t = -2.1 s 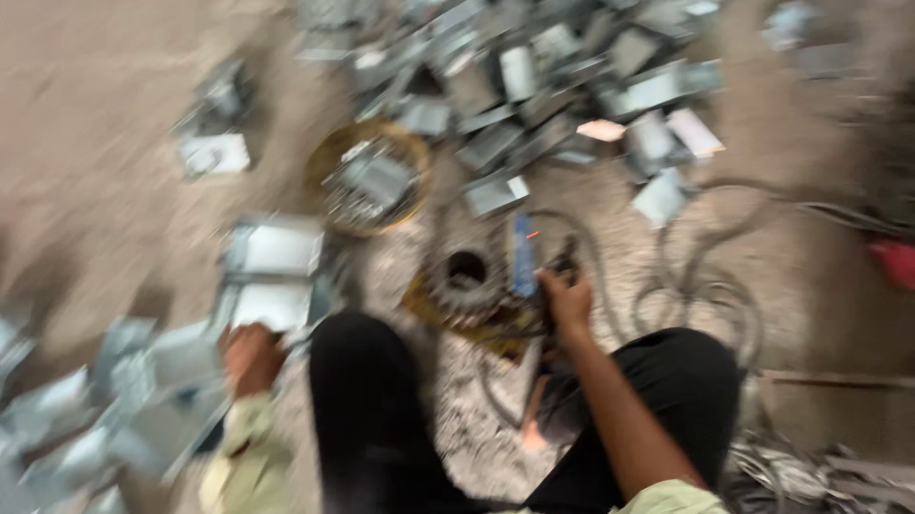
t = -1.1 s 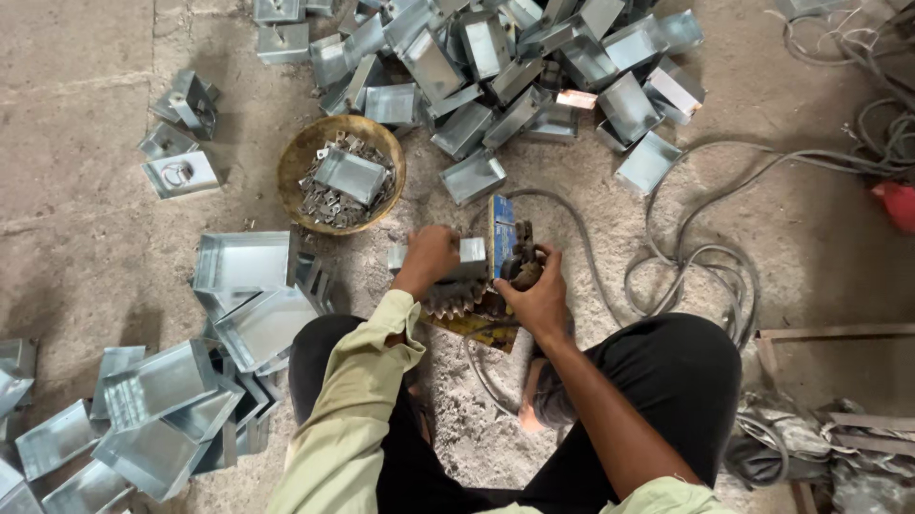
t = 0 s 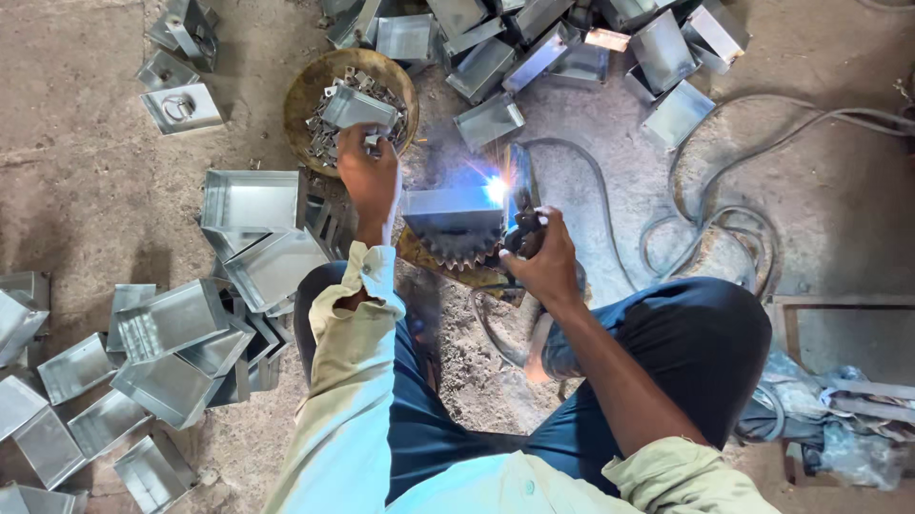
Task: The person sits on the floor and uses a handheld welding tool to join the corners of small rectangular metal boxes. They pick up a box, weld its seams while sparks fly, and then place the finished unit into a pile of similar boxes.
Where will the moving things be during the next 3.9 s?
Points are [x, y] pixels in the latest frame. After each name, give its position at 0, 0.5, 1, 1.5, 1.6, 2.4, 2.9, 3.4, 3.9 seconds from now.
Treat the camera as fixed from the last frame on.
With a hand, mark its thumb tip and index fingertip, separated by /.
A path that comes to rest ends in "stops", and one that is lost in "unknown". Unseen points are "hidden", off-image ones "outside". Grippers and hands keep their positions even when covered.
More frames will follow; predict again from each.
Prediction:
handheld welding electrode holder: [525, 231] [523, 230] [521, 229] [568, 210] [563, 211] [528, 220] [519, 217] [523, 216] [528, 214]
rectangular galvanized metal box: [453, 208] [453, 208] [453, 208] [458, 205] [460, 204] [443, 179] stops
left hand: [380, 138]/[375, 124] [377, 139]/[381, 128] [373, 138]/[382, 125] [464, 193]/[456, 169] [468, 211]/[459, 184] [442, 179]/[438, 179] [446, 178]/[443, 182] stops
right hand: [504, 248]/[547, 207] [501, 250]/[537, 207] [501, 253]/[533, 212] [542, 219]/[582, 195] [537, 222]/[580, 196] [502, 237]/[540, 193] [499, 233]/[533, 192] stops

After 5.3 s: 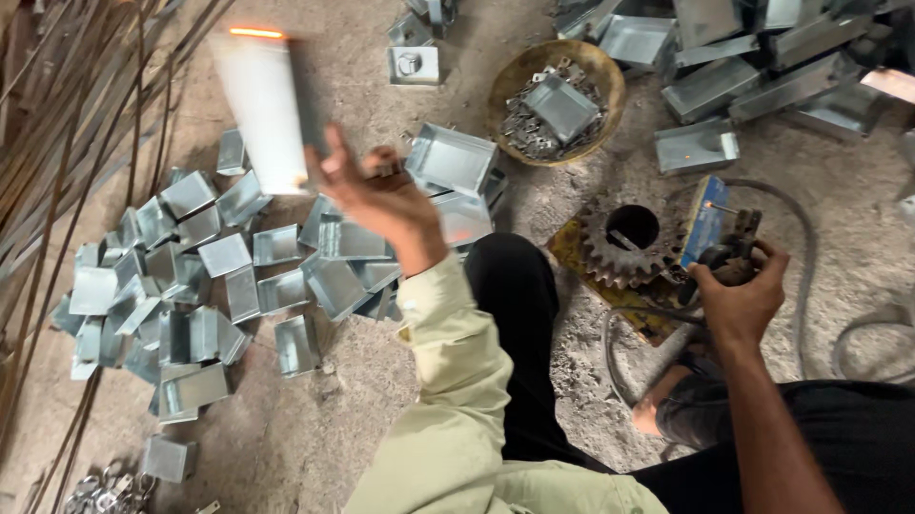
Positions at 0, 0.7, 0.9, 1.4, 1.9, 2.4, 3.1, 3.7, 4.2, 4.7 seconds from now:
handheld welding electrode holder: [729, 261] [763, 286] [765, 286] [763, 301] [776, 291] [718, 272] [711, 268] [709, 270] [717, 279] [715, 269]
rectangular galvanized metal box: [267, 111] [219, 281] stops
rectangular galvanized metal box: [357, 236] [352, 235] [358, 244] [552, 213] [637, 232] stops
left hand: [341, 172]/[320, 159] [382, 264]/[387, 262] [359, 238]/[366, 238] [639, 207]/[627, 154] [678, 266]/[687, 203] [597, 169]/[595, 148] [587, 164]/[585, 149] [587, 163]/[586, 152] stops
right hand: [694, 264]/[755, 246] [795, 262]/[765, 270] [797, 261]/[764, 265] [783, 277]/[759, 286] [769, 282]/[784, 280] [683, 283]/[741, 253] [680, 283]/[733, 257] [676, 287]/[729, 254] [713, 273]/[727, 264] [681, 284]/[739, 243]

